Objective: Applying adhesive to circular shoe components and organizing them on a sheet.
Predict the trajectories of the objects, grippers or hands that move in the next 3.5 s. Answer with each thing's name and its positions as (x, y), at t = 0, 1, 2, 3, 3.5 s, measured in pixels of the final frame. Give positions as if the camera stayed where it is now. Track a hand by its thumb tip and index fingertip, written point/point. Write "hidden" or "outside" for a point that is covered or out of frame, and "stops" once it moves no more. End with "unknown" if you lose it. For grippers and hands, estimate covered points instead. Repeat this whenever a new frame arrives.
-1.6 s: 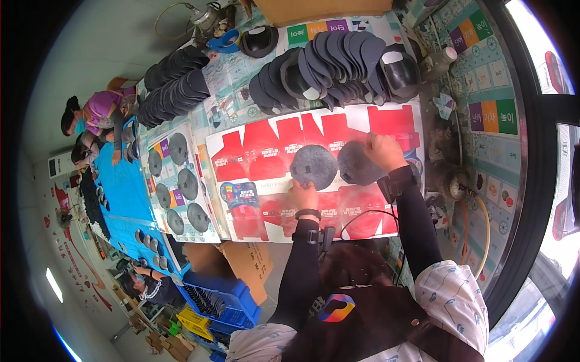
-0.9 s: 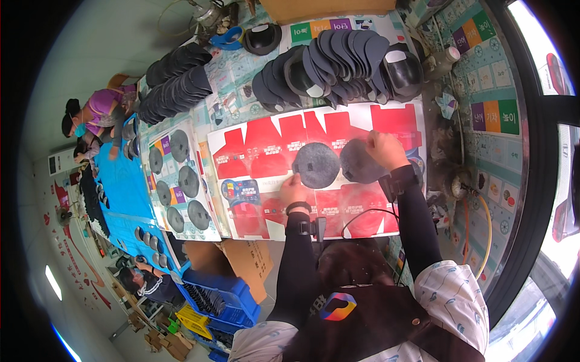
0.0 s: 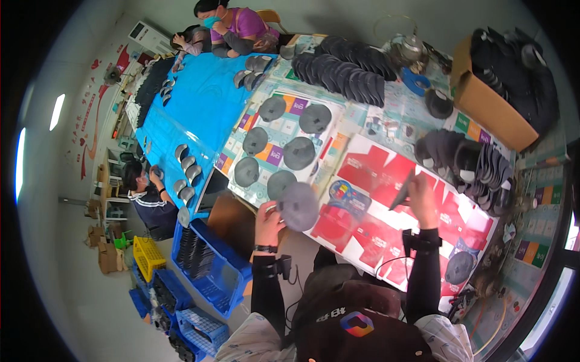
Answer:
gray round fabric pad: (299, 206) (265, 157) (266, 157) (266, 157) (247, 161)
gray round fabric pad: (402, 191) (282, 128) (280, 127) (280, 127) (249, 125)
printed sheet with colored squares: (281, 149) (281, 149) (281, 149) (278, 151) (256, 148)
left hand: (280, 212)/(277, 202) (257, 169)/(257, 165) (244, 183)/(244, 183) (253, 188)/(254, 187) (250, 198)/(249, 196)
right hand: (411, 182)/(412, 181) (296, 127)/(297, 124) (281, 163)/(284, 161) (279, 151)/(283, 143) (381, 194)/(382, 190)

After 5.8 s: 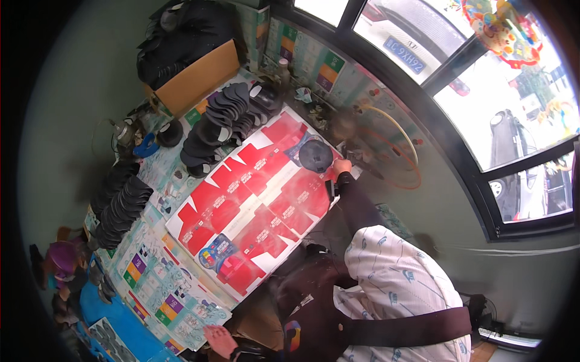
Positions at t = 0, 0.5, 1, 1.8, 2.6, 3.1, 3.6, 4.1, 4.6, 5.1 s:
gray round fabric pad: (315, 156) (322, 151) (310, 154) outside outside outside outside stops
left hand: (204, 328)/(204, 318) (229, 335)/(226, 327) (259, 351)/(253, 345) outside (353, 351)/(352, 346) (354, 351)/(352, 346) outside (296, 359)/(307, 359) (292, 360)/(304, 359) outside
right hand: (347, 155)/(347, 157) (334, 155)/(338, 159) (319, 142)/(317, 143) outside outside outside outside outside outside outside

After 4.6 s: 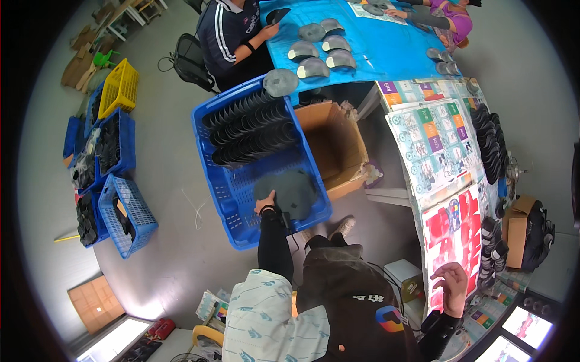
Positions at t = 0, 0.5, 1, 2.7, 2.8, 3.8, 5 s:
stack of dark round pads: (283, 192) (283, 189) (251, 196) (419, 240) (419, 240) (423, 260) (449, 284)
dark round fabric pad: hidden hidden hidden (427, 218) (427, 219) (440, 223) (440, 223)
dark round fabric pad: hidden hidden hidden hidden hidden (449, 268) (442, 249)
left hand: (274, 191)/(259, 202) (276, 184)/(262, 187) (251, 196)/(239, 190) (399, 236)/(398, 227) (398, 236)/(398, 228) (411, 253)/(412, 241) (445, 273)/(442, 264)
right hand: (447, 273)/(446, 268) (441, 269)/(439, 264) (433, 256)/(431, 252) (443, 225)/(442, 222) (443, 225)/(442, 223) (454, 274)/(451, 272) (449, 276)/(448, 270)

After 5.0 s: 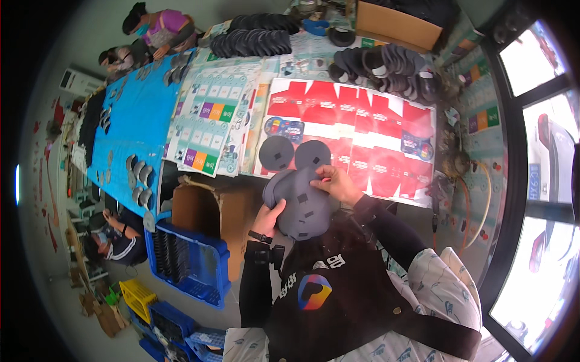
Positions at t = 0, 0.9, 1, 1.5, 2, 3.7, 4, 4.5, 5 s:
stack of dark round pads: (298, 205) (283, 222) (284, 223) (322, 213) (324, 203) (241, 192) (240, 193) (259, 168) (283, 147)
dark round fabric pad: (312, 186) (347, 162) stops
dark round fabric pad: hidden hidden hidden (322, 191) (379, 173) (388, 171) stops
left hand: (285, 201)/(286, 192) (272, 228)/(271, 217) (274, 229)/(272, 217) (308, 203)/(309, 193) (316, 210)/(315, 193) (233, 194)/(235, 186) (233, 196)/(234, 189) (243, 162)/(250, 158) (272, 156)/(270, 143)
right hand: (311, 187)/(313, 179) (361, 161)/(358, 155) (361, 161)/(358, 156) (337, 190)/(335, 180) (394, 172)/(393, 171) (302, 111)/(301, 111) (299, 109)/(298, 109) (280, 134)/(280, 131) (300, 120)/(303, 120)

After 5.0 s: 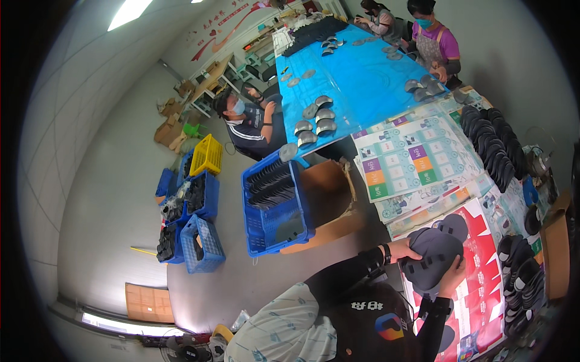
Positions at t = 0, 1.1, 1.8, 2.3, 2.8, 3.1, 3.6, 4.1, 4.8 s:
stack of dark round pads: (431, 258) (375, 245) hidden hidden (326, 272) (302, 269) (302, 291) (366, 299) (370, 301)
dark round fabric pad: (440, 253) (467, 262) stops
dark round fabric pad: hidden hidden hidden hidden hidden hidden (298, 292) (420, 311) (471, 296)
left hand: (421, 258)/(429, 246) (367, 245)/(373, 235) (415, 263)/(422, 246) (464, 315)/(482, 298) (320, 277)/(332, 261) (281, 277)/(288, 266) (297, 282)/(308, 274) (355, 301)/(364, 289) (362, 303)/(367, 290)
right hand: (459, 257)/(459, 258) (472, 266)/(471, 262) (494, 306)/(472, 233) unknown

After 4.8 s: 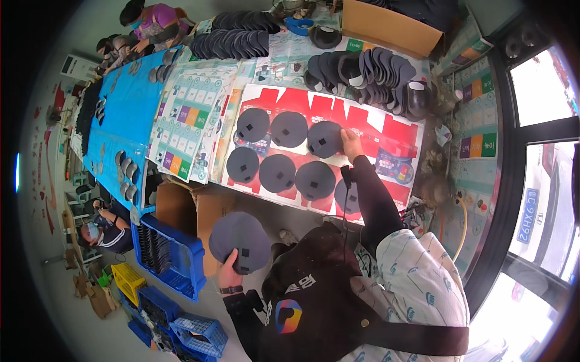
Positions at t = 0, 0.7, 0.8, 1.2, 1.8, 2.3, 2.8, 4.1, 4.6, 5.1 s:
stack of dark round pads: (240, 243) (280, 208) (280, 204) (286, 204) (289, 212) (248, 219) (247, 224) (263, 217) (292, 208) (261, 217)
dark round fabric pad: hidden hidden hidden hidden (310, 189) (371, 153) (362, 151) stops
dark round fabric pad: hidden hidden hidden hidden hidden hidden hidden hidden (305, 208) (387, 175)
left hand: (234, 251)/(229, 239) (266, 210)/(266, 200) (272, 210)/(271, 196) (271, 213)/(273, 199) (283, 215)/(279, 199) (242, 227)/(240, 214) (241, 232)/(237, 218) (258, 224)/(253, 210) (283, 207)/(285, 200) (249, 218)/(250, 208)
right hand: (341, 130)/(337, 130) (293, 188)/(292, 173) (292, 182)/(291, 171) (318, 179)/(316, 173) (333, 177)/(331, 178) (389, 147)/(389, 148) (378, 143)/(378, 143) (374, 143)/(380, 143) (321, 189)/(325, 184) (403, 176)/(400, 177)

